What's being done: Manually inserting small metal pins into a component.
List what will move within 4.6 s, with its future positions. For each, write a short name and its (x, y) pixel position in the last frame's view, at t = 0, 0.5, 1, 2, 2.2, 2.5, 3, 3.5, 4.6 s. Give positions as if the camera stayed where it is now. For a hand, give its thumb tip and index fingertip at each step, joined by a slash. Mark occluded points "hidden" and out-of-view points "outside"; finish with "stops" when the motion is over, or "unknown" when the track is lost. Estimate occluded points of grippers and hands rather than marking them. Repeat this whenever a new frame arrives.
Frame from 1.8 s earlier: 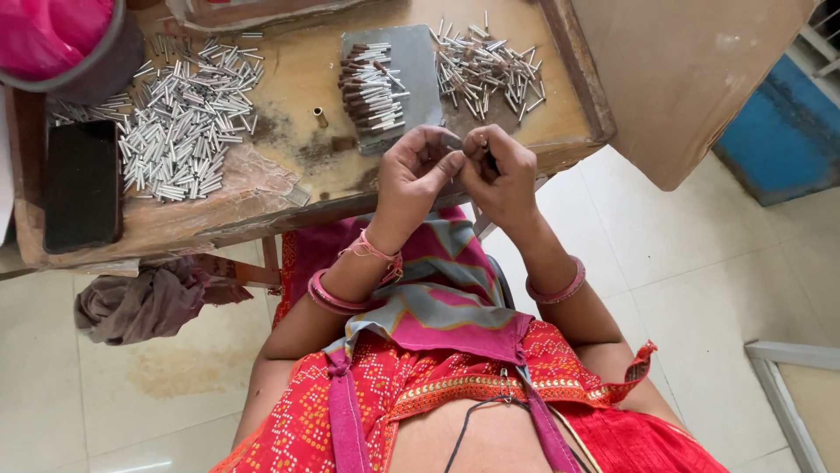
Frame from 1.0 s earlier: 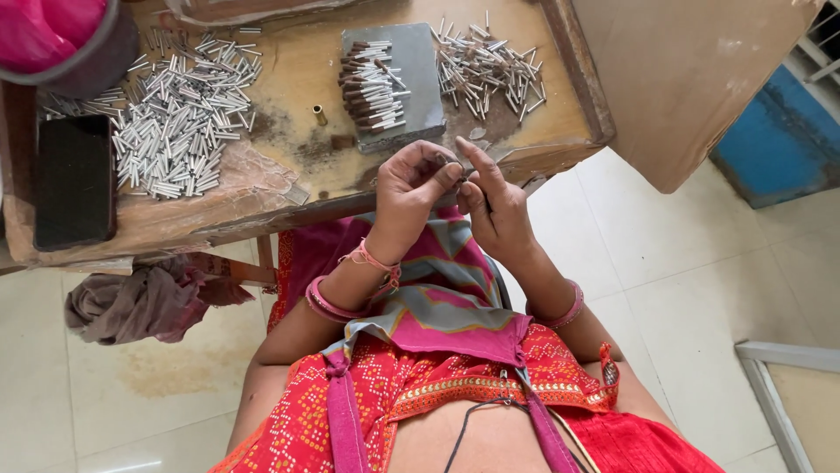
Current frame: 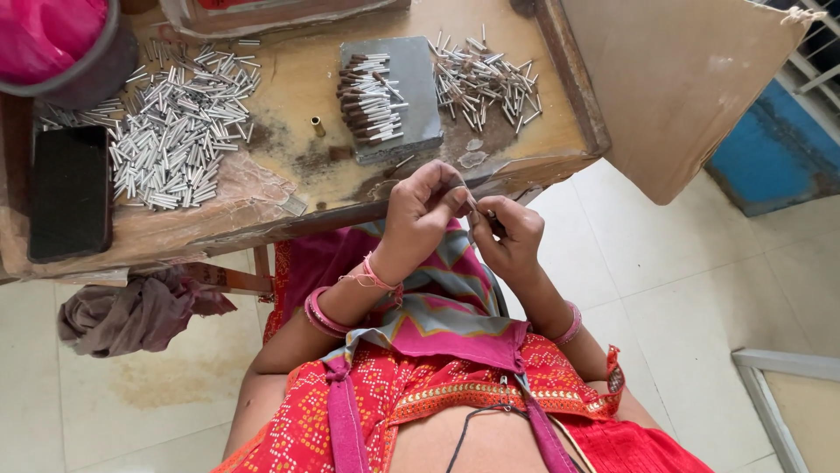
black metal-tipped hand tool: (495, 223) (505, 235) (508, 236) (513, 233) (512, 234) (513, 234) (515, 228) (515, 237) (523, 226)
metal pin with brown tip: (470, 205) (477, 208) (482, 213) (480, 209) (481, 215) (485, 215) (485, 206) (485, 216) (492, 216)
left hand: (464, 193)/(463, 192) (474, 209)/(475, 201) (475, 207)/(476, 207) (476, 204)/(475, 188) (477, 209)/(476, 200) (480, 208)/(476, 204) (479, 209)/(472, 201) (484, 210)/(479, 204) (486, 217)/(478, 205)
right hand: (477, 210)/(477, 211) (480, 219)/(484, 215) (480, 223)/(488, 221) (488, 218)/(489, 219) (487, 220)/(489, 221) (490, 218)/(488, 218) (488, 218)/(493, 212) (492, 222)/(493, 218) (501, 215)/(498, 220)

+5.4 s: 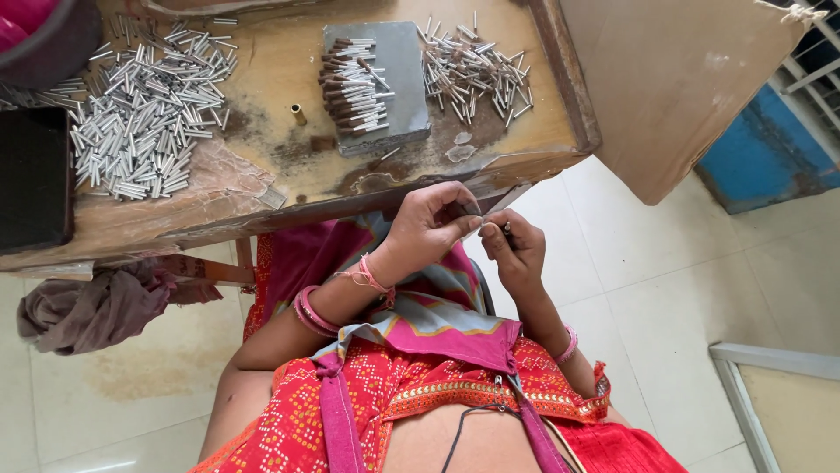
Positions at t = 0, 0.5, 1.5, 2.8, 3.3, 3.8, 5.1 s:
black metal-tipped hand tool: (508, 234) (502, 236) (506, 246) (509, 241) (505, 239) hidden (482, 149)
metal pin with brown tip: (480, 222) (477, 217) (480, 227) (481, 219) (475, 221) (372, 92) hidden
left hand: (479, 223)/(473, 216) (477, 221)/(470, 211) (477, 225)/(477, 222) (479, 227)/(478, 218) (474, 216)/(469, 212) (376, 97)/(370, 84) (445, 96)/(443, 101)
right hand: (488, 225)/(483, 230) (482, 226)/(476, 227) (486, 235)/(481, 241) (483, 233)/(488, 233) (479, 229)/(484, 229) (463, 122)/(470, 110) (469, 135)/(463, 116)

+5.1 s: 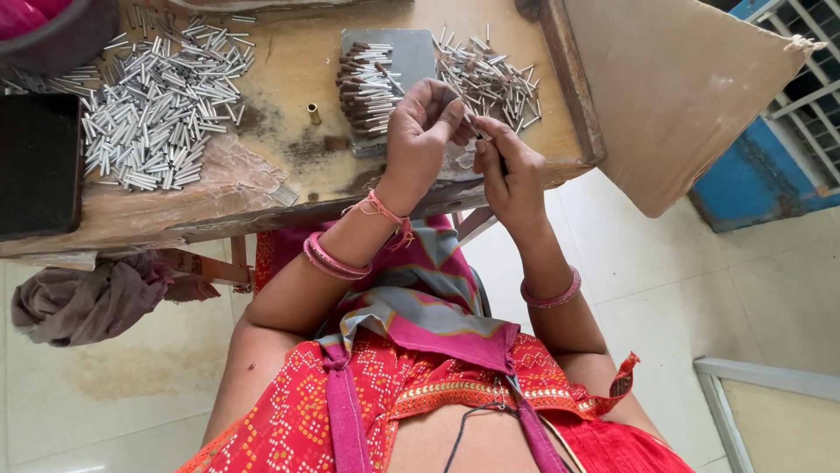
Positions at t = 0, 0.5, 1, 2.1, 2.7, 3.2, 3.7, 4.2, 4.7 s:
black metal-tipped hand tool: (493, 152) (508, 157) (505, 158) (526, 182) (528, 198) (533, 179) (492, 154) (507, 142) (488, 156)
metal pin with brown tip: (469, 121) (481, 127) hidden (494, 157) (503, 170) (473, 160) (400, 88) hidden hidden
metal pin with brown tip: hidden hidden hidden hidden hidden hidden (471, 144) (482, 124) (472, 131)
left hand: (460, 101)/(458, 105) (470, 113)/(470, 107) (478, 120)/(467, 96) (490, 150)/(489, 144) (500, 173)/(496, 164) (462, 160)/(462, 147) (403, 88)/(403, 78) (478, 126)/(474, 122) (465, 123)/(467, 119)
right hand: (482, 139)/(477, 120) (496, 138)/(494, 104) (496, 144)/(495, 108) (504, 169)/(504, 171) (502, 182)/(506, 180) (510, 163)/(511, 166) (476, 149)/(487, 144) (488, 129)/(495, 124) (483, 153)/(483, 110)

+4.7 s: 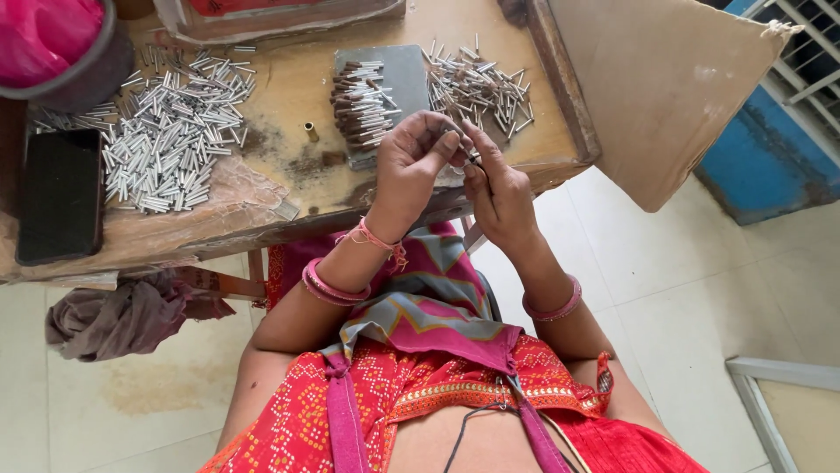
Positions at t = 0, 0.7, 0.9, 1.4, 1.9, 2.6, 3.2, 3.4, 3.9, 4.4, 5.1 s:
black metal-tipped hand tool: (478, 166) (492, 208) (511, 222) (496, 239) (515, 170) (483, 161) (454, 182) (452, 191) (493, 211) (498, 220) (482, 148)
metal pin with brown tip: (461, 142) (448, 160) (479, 201) (460, 221) (426, 156) hidden hidden hidden hidden hidden hidden
metal pin with brown tip: hidden hidden hidden hidden hidden (457, 160) (439, 169) (442, 170) (460, 190) (467, 197) (398, 111)
left hand: (454, 135)/(455, 131) (443, 159)/(449, 152) (474, 212)/(479, 201) (450, 214)/(446, 211) (405, 166)/(416, 153) (438, 161)/(447, 148) (424, 158)/(426, 152) (441, 172)/(439, 163) (456, 196)/(458, 187) (459, 194)/(453, 179) (393, 106)/(395, 98)
right hand: (473, 163)/(469, 122) (475, 195)/(471, 159) (482, 210)/(484, 199) (469, 227)/(472, 229) (502, 158)/(495, 165) (464, 164)/(462, 165) (459, 184)/(444, 152) (460, 188)/(449, 153) (468, 199)/(469, 192) (473, 204)/(480, 205) (468, 142)/(479, 137)

